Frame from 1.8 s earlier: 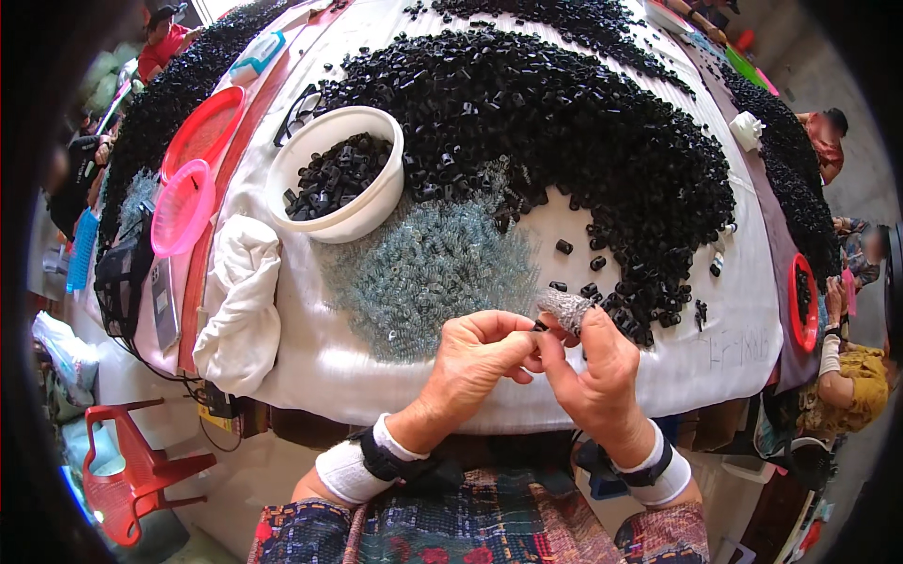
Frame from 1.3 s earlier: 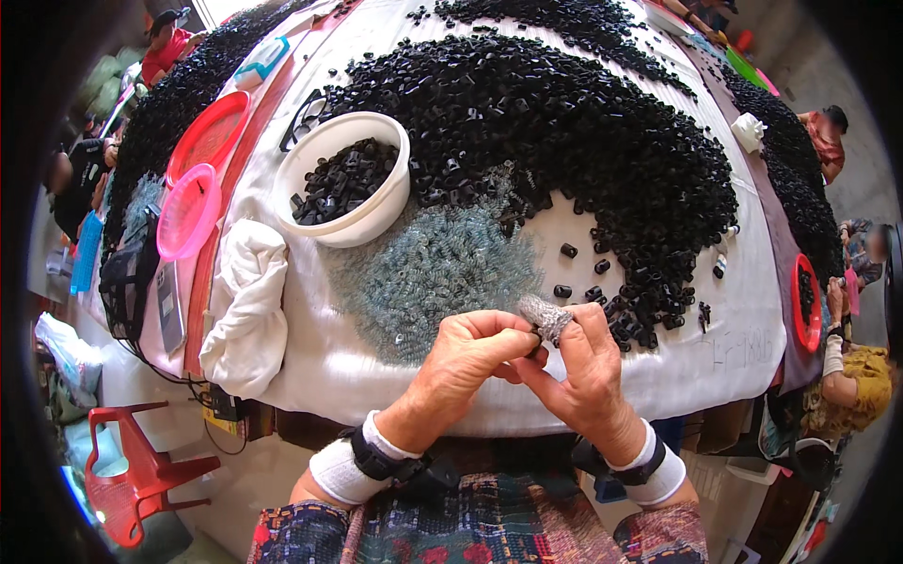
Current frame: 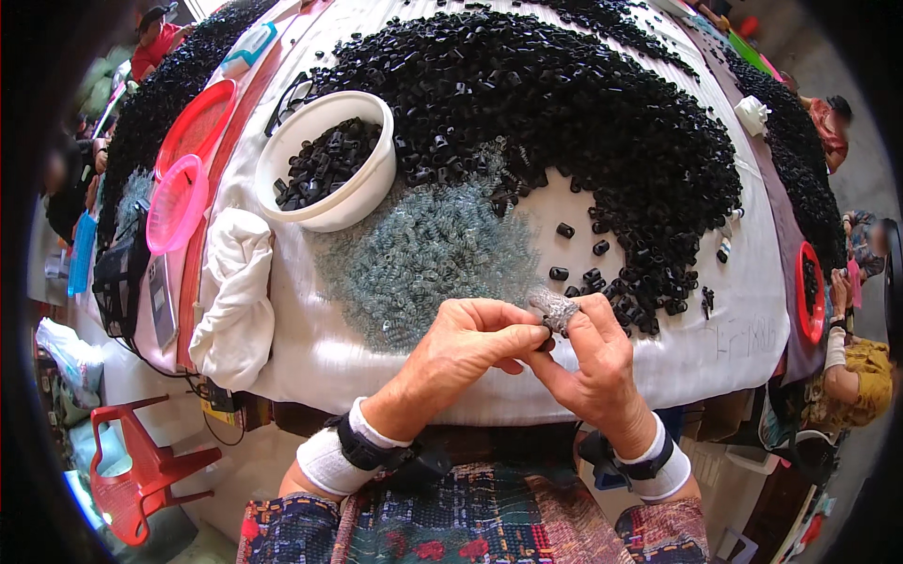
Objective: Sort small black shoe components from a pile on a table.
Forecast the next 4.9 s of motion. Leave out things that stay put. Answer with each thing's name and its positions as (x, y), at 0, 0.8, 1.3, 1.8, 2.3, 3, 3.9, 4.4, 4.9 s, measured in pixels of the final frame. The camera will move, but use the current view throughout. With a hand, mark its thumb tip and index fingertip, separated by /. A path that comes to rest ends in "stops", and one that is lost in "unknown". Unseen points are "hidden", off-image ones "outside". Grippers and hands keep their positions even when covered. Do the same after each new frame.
small black plastic clip piece: (546, 343) (538, 325) (533, 346) (534, 341) (541, 336) (425, 218) hidden hidden hidden
left hand: (537, 331)/(541, 330) (535, 332)/(536, 330) (527, 333)/(530, 337) (523, 328)/(527, 335) (529, 341)/(533, 336) (405, 214)/(435, 221) (394, 244)/(420, 238) (444, 285)/(465, 283) (494, 305)/(505, 305)
right hand: (540, 345)/(548, 312) (546, 338)/(547, 314) (521, 351)/(539, 313) (526, 348)/(543, 323) (532, 348)/(552, 317) (622, 297)/(628, 280) (628, 294)/(627, 277) (615, 304)/(612, 280) (568, 325)/(574, 289)

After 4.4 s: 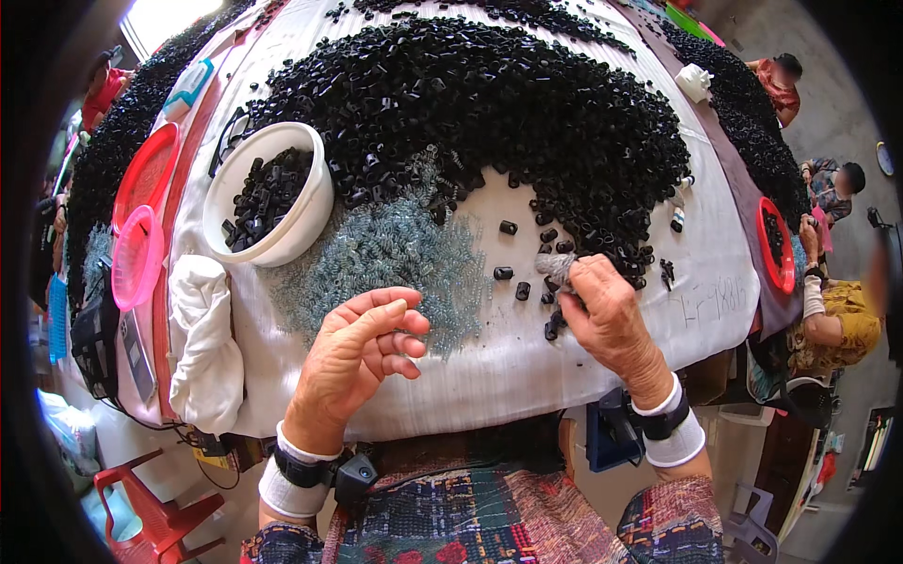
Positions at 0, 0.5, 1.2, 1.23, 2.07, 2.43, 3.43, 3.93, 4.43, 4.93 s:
small black plastic clip piece: hidden (524, 304) (443, 344) (445, 344) (437, 333) (446, 325) (483, 330) (482, 331) (471, 331) (469, 341)
left hand: (392, 303)/(414, 297) (445, 314)/(457, 311) (434, 340)/(437, 331) (433, 339)/(437, 330) (422, 340)/(435, 324) (435, 335)/(441, 317) (476, 343)/(480, 326) (478, 347)/(478, 324) (463, 343)/(465, 326) (460, 351)/(466, 334)
right hand: (570, 293)/(562, 270) (524, 321)/(523, 285) (558, 306)/(553, 287) (549, 307)/(543, 288) (521, 284)/(514, 256) (509, 293)/(502, 263) (512, 328)/(510, 295) (502, 338)/(499, 319) (590, 281)/(589, 252) (568, 303)/(566, 287)

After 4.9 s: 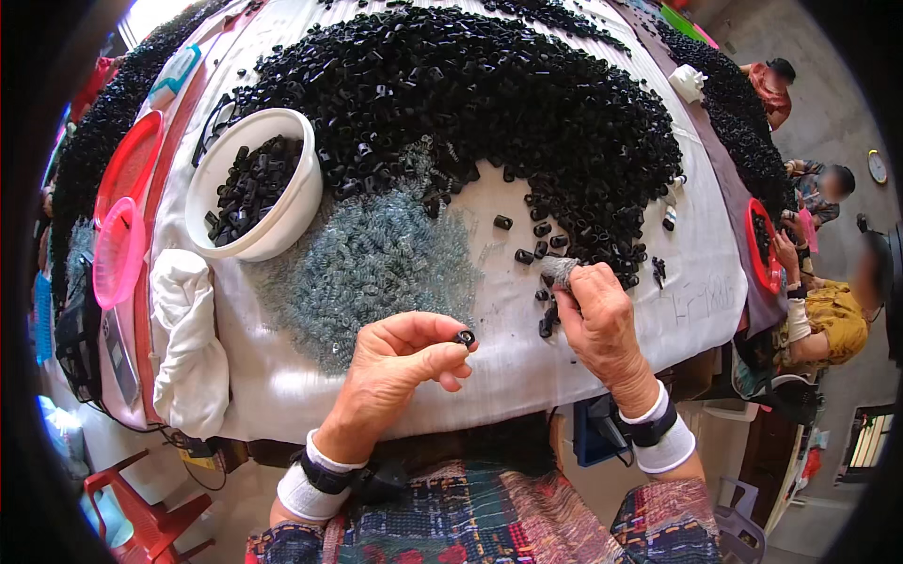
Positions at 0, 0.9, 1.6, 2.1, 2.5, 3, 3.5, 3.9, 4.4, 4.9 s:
small black plastic clip piece: (464, 338) (486, 338) (478, 338) (481, 336) (478, 336) (475, 331) (468, 332) (463, 325) (471, 346) (470, 351)
left hand: (456, 349)/(461, 331) (480, 353)/(480, 333) (480, 348)/(477, 333) (483, 347)/(478, 333) (477, 348)/(474, 334) (474, 341)/(472, 332) (467, 336)/(466, 333) (455, 329)/(458, 326) (464, 337)/(466, 334) (452, 333)/(466, 331)
right hand: (560, 300)/(559, 283) (510, 333)/(520, 303) (499, 333)/(512, 325) (500, 343)/(504, 327) (499, 345)/(498, 334) (496, 344)/(493, 326) (487, 344)/(488, 328) (453, 360)/(468, 314) (464, 354)/(482, 341) (474, 355)/(480, 334)

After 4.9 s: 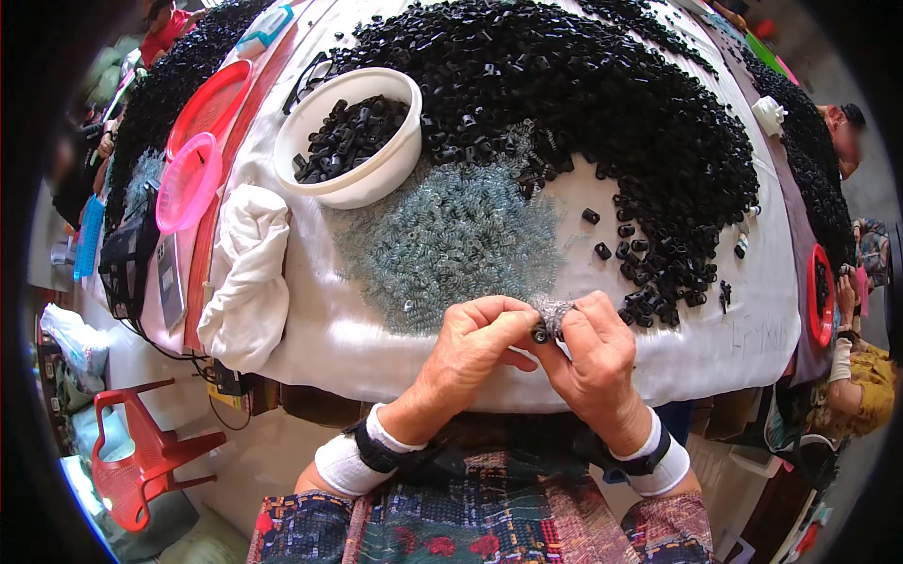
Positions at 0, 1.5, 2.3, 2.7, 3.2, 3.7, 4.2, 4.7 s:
small black plastic clip piece: (540, 334) (559, 315) (545, 329) (537, 336) (538, 352) (542, 349) stops
left hand: (527, 313)/(539, 314) (537, 305)/(551, 304) (530, 328)/(537, 330) (527, 337)/(533, 327) (534, 354)/(537, 345) (538, 351)/(541, 345) stops
right hand: (542, 339)/(555, 318) (548, 331)/(568, 294) (538, 354)/(548, 323) (672, 281)/(675, 270) (645, 234)/(639, 214) (649, 186)/(635, 155) (608, 272)/(599, 260) (633, 235)/(625, 222)

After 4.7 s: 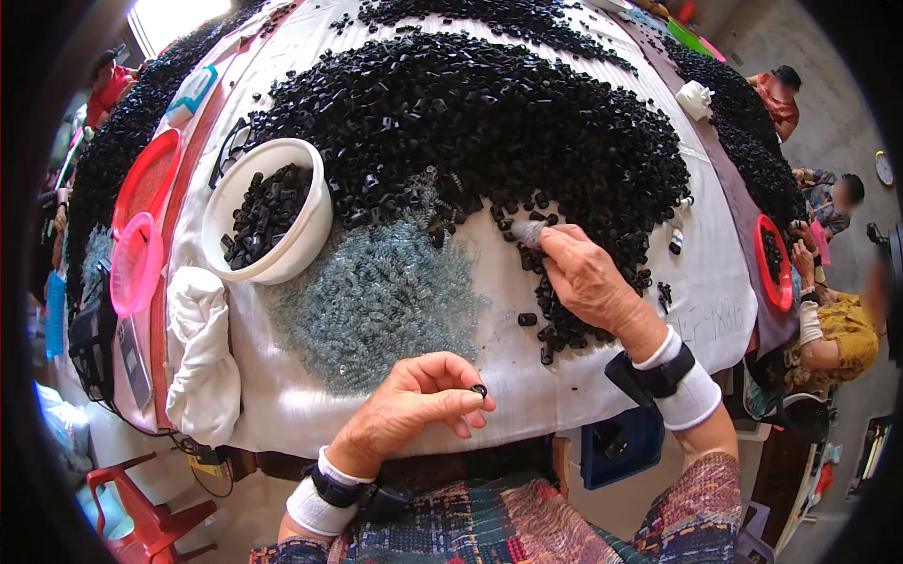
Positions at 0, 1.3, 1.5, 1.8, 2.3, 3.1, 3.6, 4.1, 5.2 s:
small black plastic clip piece: (478, 391) (464, 356) (470, 352) (479, 356) (475, 359) (472, 358) (467, 369) (477, 373) (382, 277)
small black plastic clip piece: hidden hidden (492, 332) (488, 350) (481, 353) hidden hidden hidden hidden
left hand: (473, 393)/(477, 387) (457, 366)/(461, 351) (468, 364)/(470, 349) (478, 369)/(479, 351) (476, 372)/(475, 356) (470, 363)/(474, 362) (456, 361)/(463, 359) (463, 356)/(473, 361) (355, 275)/(389, 281)
right hand: (553, 259)/(542, 248) (522, 302)/(505, 285) (506, 339)/(490, 310) (505, 357)/(494, 336) (492, 359)/(484, 336) (488, 365)/(484, 350) (463, 384)/(471, 346) (465, 380)/(479, 359) (570, 288)/(568, 268)

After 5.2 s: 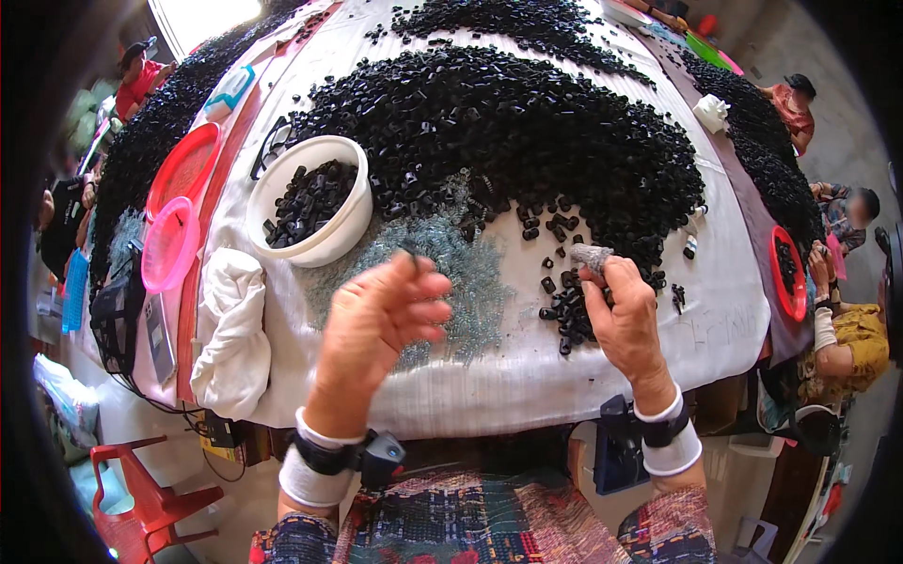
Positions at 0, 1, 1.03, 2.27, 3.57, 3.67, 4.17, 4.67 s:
left hand: (395, 258)/(424, 267) (479, 327)/(482, 319) (476, 327)/(479, 319) (490, 348)/(491, 333) (477, 343)/(479, 331) (477, 342)/(480, 330) (491, 344)/(490, 332) (493, 351)/(490, 337)
right hand: (591, 286)/(590, 266) (500, 343)/(492, 310) (513, 329)/(505, 295) (504, 335)/(508, 288) (559, 263)/(555, 246) (559, 265)/(556, 246) (509, 322)/(508, 295) (507, 332)/(504, 308)

